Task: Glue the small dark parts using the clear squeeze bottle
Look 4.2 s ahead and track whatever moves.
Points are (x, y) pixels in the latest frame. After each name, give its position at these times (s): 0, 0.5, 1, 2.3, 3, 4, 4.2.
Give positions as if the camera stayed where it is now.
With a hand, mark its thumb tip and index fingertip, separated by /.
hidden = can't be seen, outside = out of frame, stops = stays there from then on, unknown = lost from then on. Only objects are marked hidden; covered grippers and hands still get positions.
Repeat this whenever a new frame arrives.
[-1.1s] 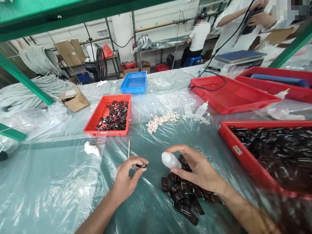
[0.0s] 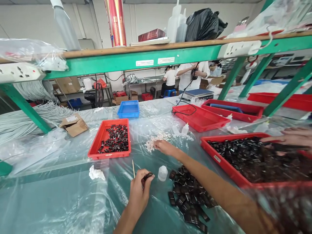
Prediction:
small dark plastic part: (147, 176) (150, 184) (152, 188) (142, 187) (153, 191) (159, 191) (159, 192)
left hand: (150, 176)/(151, 175) (153, 183)/(154, 184) (157, 190)/(158, 191) (150, 182)/(143, 185) (157, 191)/(154, 193) (162, 195)/(158, 197) (164, 195)/(160, 196)
right hand: (152, 138)/(153, 136) (160, 182)/(158, 185) (167, 182)/(160, 188) unknown

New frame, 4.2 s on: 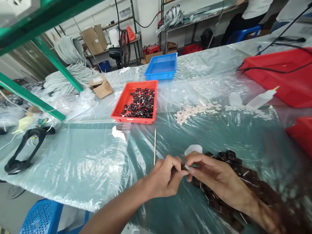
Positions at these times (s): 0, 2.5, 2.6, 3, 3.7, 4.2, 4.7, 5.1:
clear squeeze bottle: (194, 150) (194, 150) (194, 150) (194, 150) (194, 150) (194, 150) (196, 150) (201, 158)
small dark plastic part: (180, 168) (160, 155) (159, 153) (144, 110) hidden hidden hidden hidden
small dark plastic part: hidden hidden hidden hidden hidden (196, 177) (175, 154) (176, 155)
left hand: (187, 174)/(181, 173) (168, 154)/(164, 154) (167, 152)/(163, 151) (152, 111)/(147, 112) (174, 158)/(175, 159) (193, 175)/(201, 176) (176, 156)/(184, 153) (177, 157)/(182, 155)

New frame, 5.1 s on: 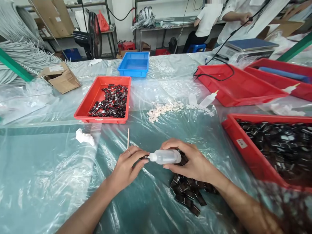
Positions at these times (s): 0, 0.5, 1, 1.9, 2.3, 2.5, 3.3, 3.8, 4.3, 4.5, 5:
clear squeeze bottle: (166, 157) (169, 156) (172, 160) (178, 152) (175, 149) (173, 155) (171, 166) (172, 164) (170, 168) (175, 155) (171, 151)
left hand: (146, 160)/(151, 156) (147, 160)/(151, 156) (147, 162)/(153, 157) (148, 163)/(148, 162) (144, 158)/(149, 155) (143, 157)/(146, 155) (143, 160)/(149, 158) (142, 160)/(151, 159) (143, 159)/(149, 159) (141, 158)/(147, 157) (139, 157)/(145, 156)
right hand: (161, 165)/(161, 152) (163, 163)/(162, 154) (165, 167)/(165, 155) (169, 160)/(171, 149) (169, 155)/(169, 147) (165, 161)/(168, 151) (167, 171)/(166, 165) (167, 169)/(168, 165) (168, 170)/(165, 168) (170, 159)/(170, 150) (168, 158)/(164, 146)

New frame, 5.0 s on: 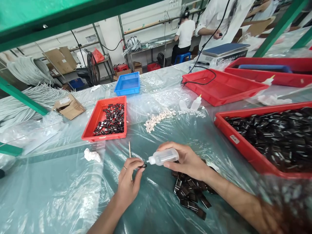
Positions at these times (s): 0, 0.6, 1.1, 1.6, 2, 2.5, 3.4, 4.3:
clear squeeze bottle: (165, 157) (166, 165) (169, 162) (164, 149) (161, 146) stops
small dark plastic part: (142, 166) (143, 167) (144, 167) (153, 170) (151, 169) (149, 166) (144, 169) hidden
left hand: (140, 167)/(144, 165) (142, 168)/(146, 166) (144, 168)/(147, 165) (151, 174)/(154, 172) (151, 171)/(151, 170) (146, 168)/(150, 168) (146, 170)/(150, 168) unknown
right hand: (162, 164)/(159, 153) (163, 170)/(157, 164) (164, 169)/(162, 159) (160, 153)/(161, 146) (161, 135)/(161, 134) (146, 131)/(147, 129) (152, 169)/(145, 170) (177, 127)/(174, 129)

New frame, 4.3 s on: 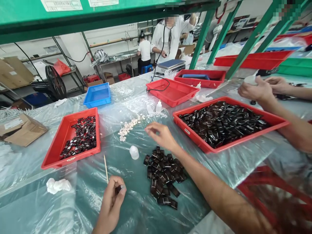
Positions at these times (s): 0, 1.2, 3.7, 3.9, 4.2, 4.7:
small dark plastic part: hidden (116, 195) hidden (109, 202) (101, 193) (72, 153)
right hand: (145, 133)/(144, 135) (146, 120)/(147, 120) (130, 219)/(130, 200) (147, 173)/(144, 167) (151, 123)/(156, 127) (149, 123)/(153, 128)

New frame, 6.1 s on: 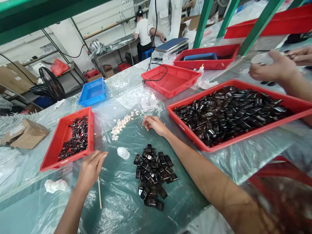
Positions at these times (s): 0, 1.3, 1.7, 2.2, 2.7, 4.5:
thin wooden stick: (99, 190) (99, 190) (99, 190) (86, 174) (90, 176) (101, 164)
right hand: (141, 114)/(145, 124) (138, 119)/(142, 127) (138, 120)/(143, 127) (138, 122)/(143, 129) (141, 119)/(143, 107) (141, 122)/(139, 113)

